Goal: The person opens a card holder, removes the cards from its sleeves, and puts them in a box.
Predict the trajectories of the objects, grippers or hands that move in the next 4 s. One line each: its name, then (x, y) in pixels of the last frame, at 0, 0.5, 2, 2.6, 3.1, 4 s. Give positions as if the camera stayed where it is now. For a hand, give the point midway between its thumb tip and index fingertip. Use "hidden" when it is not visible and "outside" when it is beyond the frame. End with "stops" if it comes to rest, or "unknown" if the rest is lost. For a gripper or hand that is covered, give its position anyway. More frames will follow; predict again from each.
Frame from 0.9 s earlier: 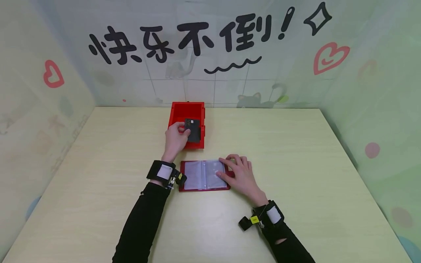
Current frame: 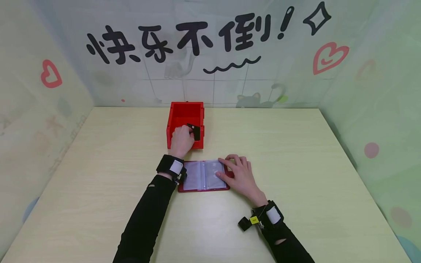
left hand: (192, 133) (193, 139) (200, 169) stops

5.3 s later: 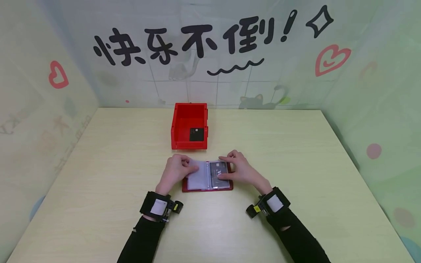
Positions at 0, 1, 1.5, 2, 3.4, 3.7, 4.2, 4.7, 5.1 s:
black VIP card: (219, 175) (219, 175) (219, 175) (219, 175) (208, 174) (202, 172) (198, 167) (196, 150) (193, 141)
left hand: (194, 164) (207, 164) (208, 167) (207, 166) (201, 169) (197, 164) (192, 157) (188, 143) (185, 136)

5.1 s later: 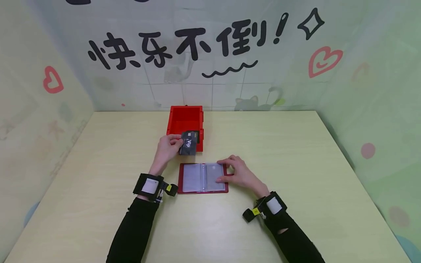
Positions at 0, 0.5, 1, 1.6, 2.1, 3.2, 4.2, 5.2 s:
black VIP card: (189, 143) (189, 134) (191, 132) (193, 135) (195, 135) (192, 137) stops
left hand: (181, 138) (182, 130) (185, 129) (191, 135) (192, 143) (200, 166) (199, 169) (193, 167)

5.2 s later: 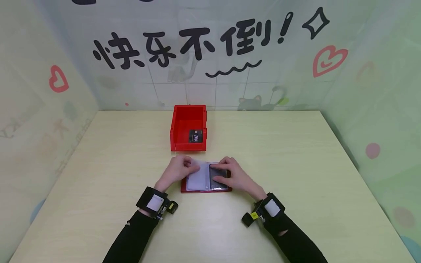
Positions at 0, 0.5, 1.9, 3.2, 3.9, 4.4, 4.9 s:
black chip card: (218, 177) (218, 177) (218, 177) (214, 176) (199, 174) (197, 170) (194, 155)
left hand: (196, 166) (195, 163) (207, 166) (207, 169) (197, 162) (194, 157) (190, 142)
right hand: (210, 171) (218, 168) stops

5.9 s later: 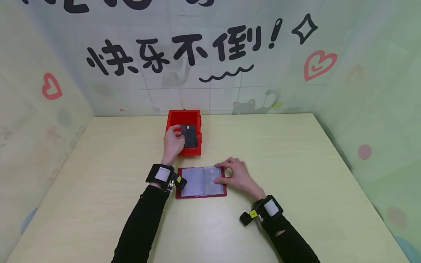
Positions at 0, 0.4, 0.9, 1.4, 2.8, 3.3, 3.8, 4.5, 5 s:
left hand: (180, 131) (185, 131) (188, 137) (189, 141) (191, 174) (191, 172) stops
right hand: (212, 172) (212, 172) (212, 172) (212, 172) (212, 172) (211, 169) (203, 171) (209, 174) (218, 171)

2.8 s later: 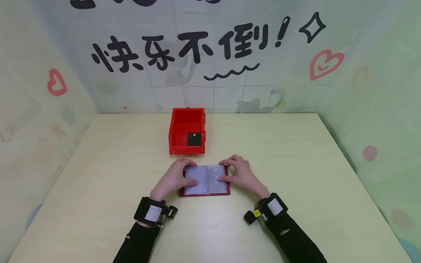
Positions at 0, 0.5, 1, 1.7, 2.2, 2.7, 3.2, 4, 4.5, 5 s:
left hand: (195, 172) (194, 171) (194, 167) (194, 170) (192, 169) (195, 167) (207, 169) stops
right hand: (216, 171) (215, 168) (207, 170) (213, 173) (221, 170) stops

